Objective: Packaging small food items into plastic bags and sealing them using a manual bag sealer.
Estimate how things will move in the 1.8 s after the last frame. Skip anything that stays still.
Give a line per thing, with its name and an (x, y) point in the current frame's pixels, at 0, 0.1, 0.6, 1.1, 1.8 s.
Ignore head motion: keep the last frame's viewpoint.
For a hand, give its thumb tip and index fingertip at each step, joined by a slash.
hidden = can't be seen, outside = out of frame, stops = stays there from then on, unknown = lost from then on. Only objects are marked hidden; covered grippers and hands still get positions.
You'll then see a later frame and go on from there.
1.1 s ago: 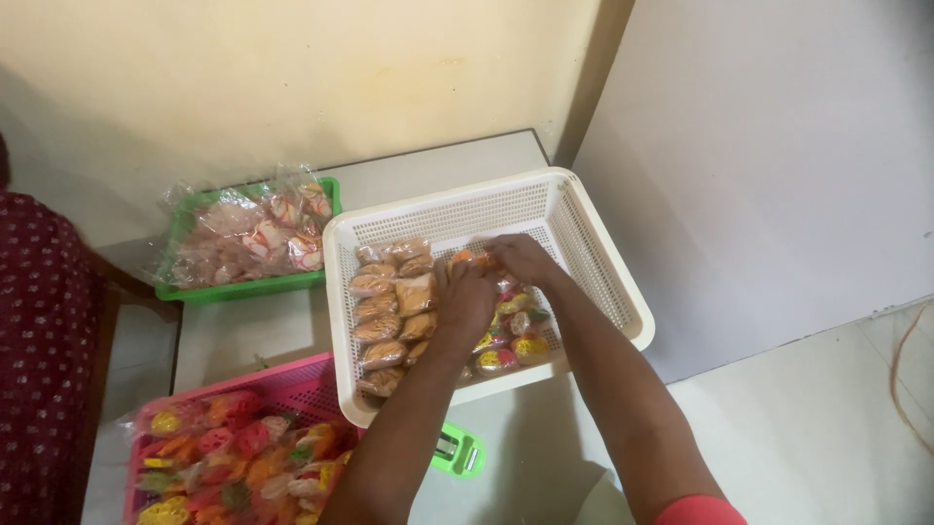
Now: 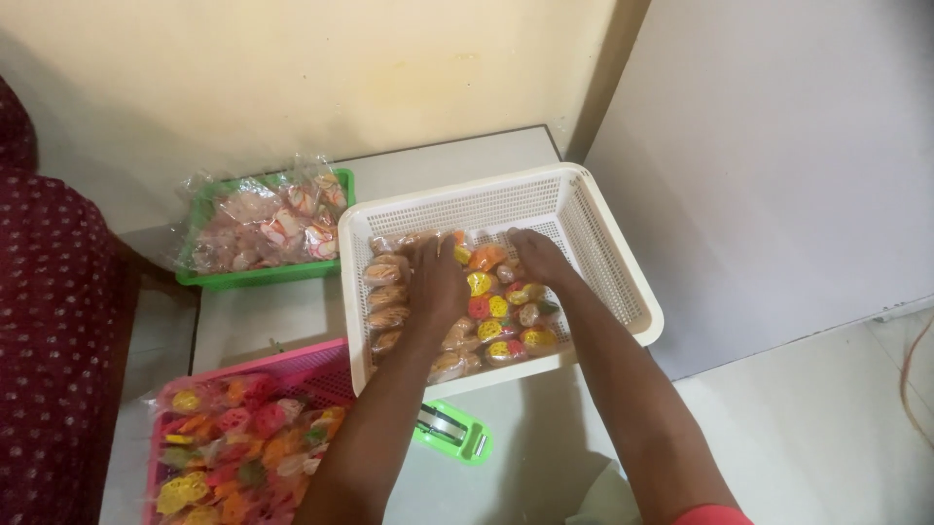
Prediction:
left hand: (456, 269)/(452, 238) (451, 272)/(447, 242) (381, 329)/(385, 305) (274, 421)/(276, 398) (300, 437)/(280, 414)
right hand: (507, 237)/(508, 246) (513, 234)/(515, 242) (486, 272)/(491, 255) (367, 387)/(358, 363) (340, 442)/(313, 425)

